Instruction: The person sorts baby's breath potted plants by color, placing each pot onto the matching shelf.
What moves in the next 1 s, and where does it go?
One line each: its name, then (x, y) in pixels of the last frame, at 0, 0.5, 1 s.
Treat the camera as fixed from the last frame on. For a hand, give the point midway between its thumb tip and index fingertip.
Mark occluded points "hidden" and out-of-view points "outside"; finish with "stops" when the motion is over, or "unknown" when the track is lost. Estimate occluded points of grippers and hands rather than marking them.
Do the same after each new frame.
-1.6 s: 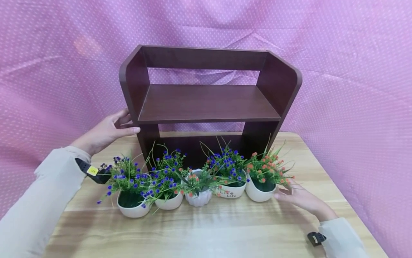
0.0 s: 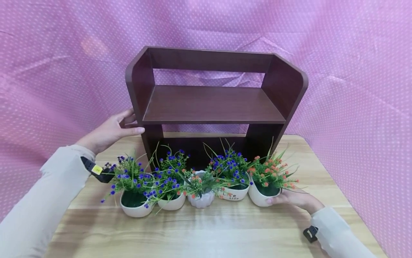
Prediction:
orange baby's breath in smooth white pot: (267, 184) (278, 173) (294, 161)
right hand: (263, 187) (274, 185) (287, 169)

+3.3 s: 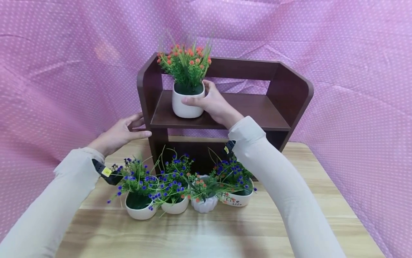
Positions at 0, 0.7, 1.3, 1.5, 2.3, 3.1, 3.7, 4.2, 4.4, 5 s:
right hand: (191, 89) (186, 90) (207, 90) (224, 99) (252, 205) (215, 200) (210, 199) (211, 204) (214, 200) (211, 198)

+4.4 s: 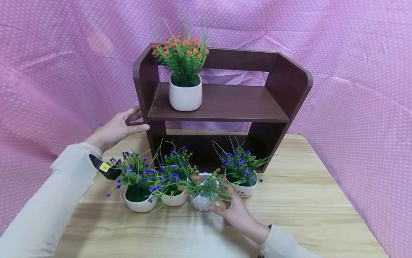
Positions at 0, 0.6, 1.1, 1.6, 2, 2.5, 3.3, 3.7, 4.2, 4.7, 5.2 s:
orange baby's breath in ribbed white pot: (204, 190) (204, 190) (205, 194) (212, 196) (218, 190) (236, 162) (259, 88) (256, 70) (249, 65) (243, 70) (243, 75)
right hand: (212, 193) (209, 191) (210, 194) (211, 198) (215, 194) (233, 168) (251, 103) (249, 80) (240, 74) (237, 80) (237, 86)

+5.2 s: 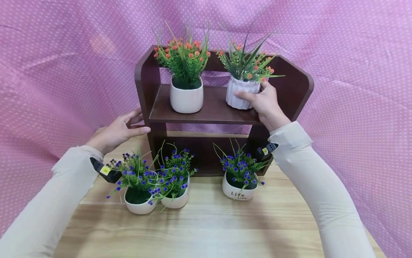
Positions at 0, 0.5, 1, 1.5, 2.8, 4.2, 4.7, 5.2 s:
blue baby's breath in white lettered pot: (240, 177) (240, 177) (240, 177) (240, 177) (240, 177) (240, 176) (243, 170) (244, 151)
right hand: (238, 88) (237, 90) (238, 89) (245, 87) (261, 174) (245, 182) (247, 176) (245, 159)

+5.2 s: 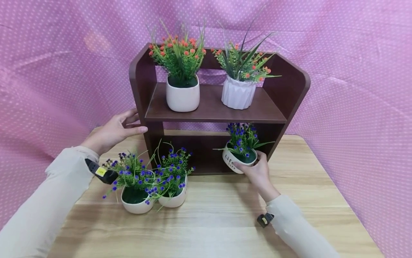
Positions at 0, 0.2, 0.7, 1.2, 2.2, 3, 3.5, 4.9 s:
blue baby's breath in white oval pot: (172, 181) (172, 181) (172, 181) (172, 181) (172, 181) (172, 181) (171, 181) (182, 175)
right hand: (242, 157) (241, 154) (241, 152) (239, 152) (240, 156) (199, 180) (180, 184) (185, 176)

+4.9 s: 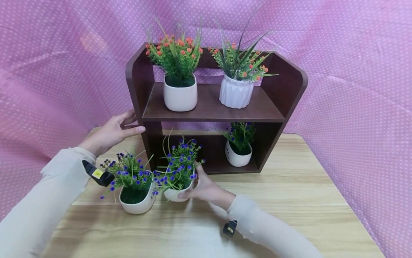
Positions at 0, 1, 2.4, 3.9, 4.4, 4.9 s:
blue baby's breath in white oval pot: (180, 175) (200, 147) (203, 144) (209, 145) stops
right hand: (184, 176) (203, 148) (199, 147) (206, 153) (183, 181) (150, 195)

